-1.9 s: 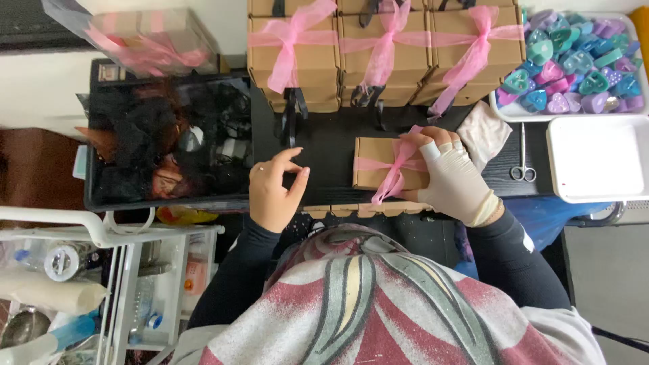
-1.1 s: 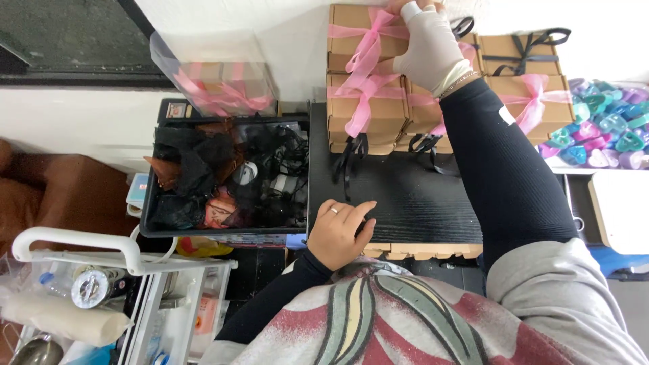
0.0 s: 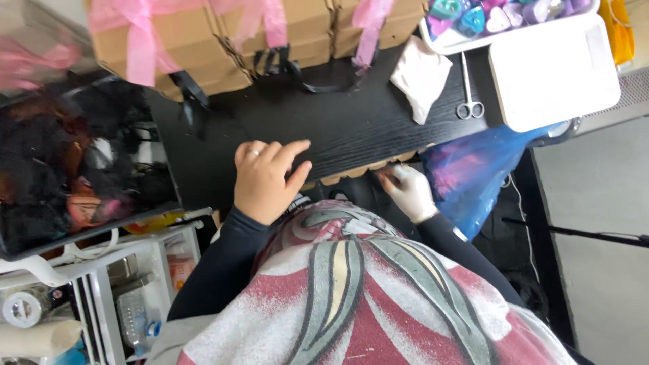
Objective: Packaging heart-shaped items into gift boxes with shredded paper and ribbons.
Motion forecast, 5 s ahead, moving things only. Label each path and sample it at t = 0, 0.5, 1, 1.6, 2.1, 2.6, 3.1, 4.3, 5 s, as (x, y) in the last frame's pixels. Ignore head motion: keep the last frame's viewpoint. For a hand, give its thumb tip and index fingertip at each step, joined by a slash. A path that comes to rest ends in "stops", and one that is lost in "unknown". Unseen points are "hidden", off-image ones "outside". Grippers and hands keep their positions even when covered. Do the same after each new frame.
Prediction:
cardboard box with hinged lid: hidden hidden hidden hidden (394, 179) (430, 157) (323, 115) (314, 95) (314, 95)
blue plastic bag: (472, 177) (472, 177) (472, 177) (472, 177) (472, 177) (472, 177) (472, 177) (444, 154) (442, 156)
left hand: (308, 164)/(306, 145) (294, 156)/(287, 136) (298, 157)/(292, 137) (295, 155)/(290, 135) (289, 150)/(285, 130) (284, 162)/(287, 156) (301, 149)/(259, 102) (386, 200)/(394, 196) (384, 166)/(401, 165)
right hand: (382, 182)/(380, 175) (321, 162)/(318, 149) (307, 151)/(300, 148) (317, 160)/(315, 152) (415, 197)/(387, 156) (439, 146)/(394, 117) (349, 171)/(332, 120) (419, 146)/(410, 152) (419, 175)/(450, 186)

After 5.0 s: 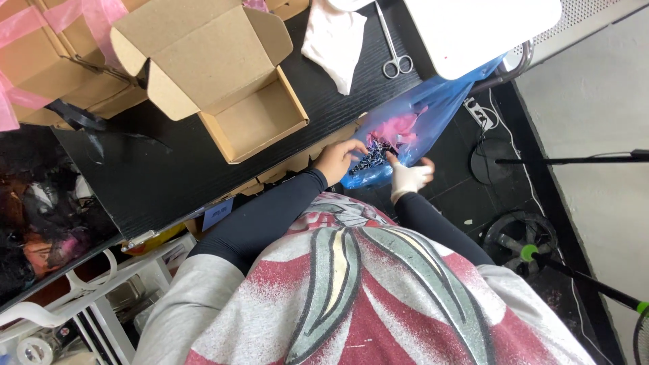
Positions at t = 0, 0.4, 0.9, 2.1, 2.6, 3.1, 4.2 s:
blue plastic bag: (406, 132) (412, 144) (414, 149) (396, 145) (400, 140) (416, 124) (416, 124)
bunch of black, white and blue shredded paper: (373, 155) (373, 155) (373, 155) (413, 120) (413, 124) (391, 134) (386, 128)
left hand: (347, 155)/(364, 151) (354, 160)/(359, 156) (352, 143)/(370, 160) (343, 140)/(354, 143) (342, 141)/(340, 130) (356, 168)/(351, 155) (360, 159)/(349, 116)
right hand: (392, 154)/(427, 159) (431, 162)/(415, 155) (437, 160)/(419, 171) (410, 131)/(404, 119) (422, 128)/(413, 126) (401, 136)/(392, 123) (382, 134)/(381, 115)

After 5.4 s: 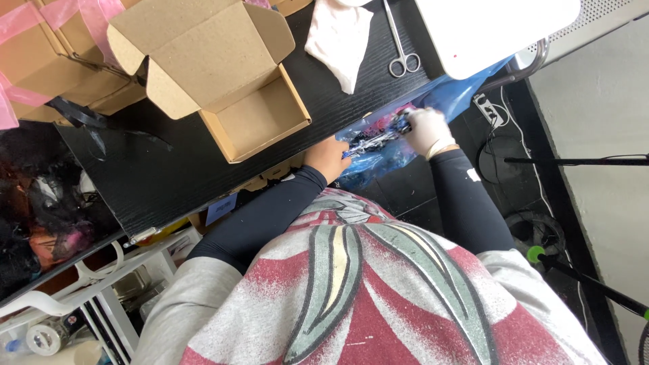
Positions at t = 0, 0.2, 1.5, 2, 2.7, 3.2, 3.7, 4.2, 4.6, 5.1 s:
cardboard box with hinged lid: (247, 98) (247, 98) (247, 98) (247, 98) (247, 98) (247, 98) (247, 98) (247, 98) (247, 98) (224, 101)
blue plastic bag: (396, 137) (396, 137) (411, 118) (417, 120) (407, 136) stops
bunch of black, white and blue shredded paper: (383, 134) (409, 116) (395, 146) (389, 158) (263, 154) (230, 184) (232, 177) (234, 169) (236, 163) (228, 153)
left hand: (349, 159)/(345, 151) (347, 161)/(344, 153) (356, 162)/(364, 147) (351, 169)/(360, 153) (231, 131)/(272, 93) (200, 165)/(232, 128) (214, 186)/(230, 148) (201, 159)/(241, 129) (227, 154)/(234, 112) (249, 155)/(231, 107)
right hand: (408, 130)/(406, 120) (440, 103)/(440, 91) (409, 142)/(407, 126) (391, 166)/(382, 142) (277, 233)/(255, 172) (246, 182)/(204, 173) (201, 183)/(162, 166) (205, 212)/(164, 182) (242, 197)/(222, 135) (259, 164)/(266, 122)

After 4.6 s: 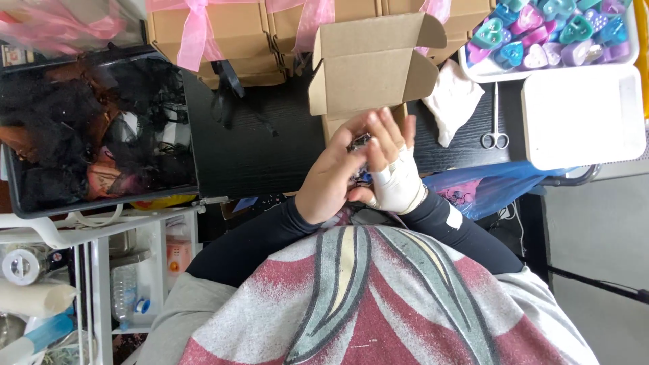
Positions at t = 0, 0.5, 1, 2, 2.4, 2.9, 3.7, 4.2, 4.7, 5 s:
cardboard box with hinged lid: (365, 107) (356, 104) stops
bunch of black, white and blue shredded paper: (361, 162) (351, 150) (342, 140) (341, 147) (336, 141) (342, 144) (348, 140) (359, 121) stops
white wiping cloth: (453, 99) (453, 99) (453, 99) (453, 99) (453, 99) (453, 99) (453, 99) (453, 99) (415, 119) (471, 129)
left hand: (358, 152)/(373, 118) (365, 159)/(383, 114) (332, 161)/(329, 156) (338, 187)/(326, 160) (348, 193)/(321, 164) (343, 186)/(324, 160) (348, 173)/(344, 165) (349, 172)/(342, 162) (346, 158)/(342, 147) (340, 142)/(334, 122)
right hand: (352, 193)/(365, 135) (372, 169)/(387, 135) (368, 173)/(378, 164) (361, 193)/(366, 154) (355, 188)/(361, 159) (355, 184)/(368, 162) (362, 181)/(363, 167) (400, 158)/(412, 134) (432, 129)/(418, 108) (487, 88)/(479, 93)

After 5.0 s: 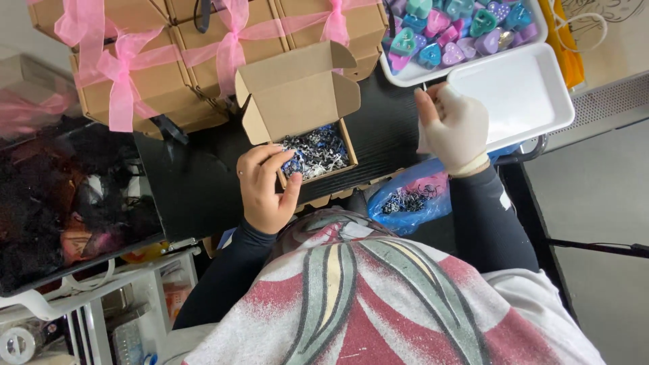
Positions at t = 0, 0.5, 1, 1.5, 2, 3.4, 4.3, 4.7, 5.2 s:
white wiping cloth: (425, 134) (412, 136) (396, 138) (340, 175) (301, 183) (317, 175) (342, 190) (432, 94) hidden
teal green heart: (404, 43) (407, 37) (374, 118) (314, 189) (311, 201) (333, 195) (313, 193) (257, 173) (265, 167)
left hand: (298, 170)/(288, 153) (291, 171)/(277, 149) (307, 181)/(303, 162) (313, 206)/(312, 162) (299, 212)/(276, 142) (338, 211)/(333, 182) (326, 211)/(309, 170) (272, 184)/(256, 154) (277, 179)/(264, 149)
right hand: (426, 97)/(421, 102) (392, 46)/(425, 31) (369, 136)/(382, 105) (331, 203)/(330, 149) (326, 199)/(320, 174) (349, 197)/(319, 165) (349, 195)/(347, 199) (417, 64)/(429, 61) (417, 49)/(456, 37)

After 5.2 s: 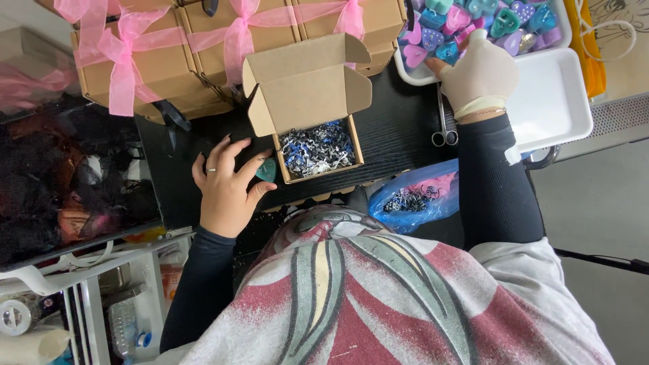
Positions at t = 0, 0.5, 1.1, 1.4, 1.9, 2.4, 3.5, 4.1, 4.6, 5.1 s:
white wiping cloth: hidden hidden (435, 130) (407, 148) (353, 183) (313, 214) (330, 184) (345, 209) (385, 178) (384, 127)
blue heart: (447, 52) (446, 57) (408, 96) (324, 210) (312, 227) (296, 229) (305, 231) (338, 230) (305, 216) (231, 188)
left hand: (277, 185)/(266, 153) (279, 184)/(265, 150) (253, 178)/(248, 162) (303, 213)/(307, 184) (307, 233)/(318, 197) (302, 231)/(279, 170) (324, 242)/(314, 202) (349, 259)/(351, 203) (319, 235)/(303, 188) (243, 194)/(221, 174)
right hand: (429, 62)/(469, 53) (436, 71)/(453, 48) (402, 118)/(413, 80) (336, 225)/(319, 192) (332, 212)/(331, 151) (308, 237)/(301, 211) (350, 185)/(328, 167) (362, 224)/(329, 206) (384, 179)/(375, 181) (382, 152)/(387, 127)

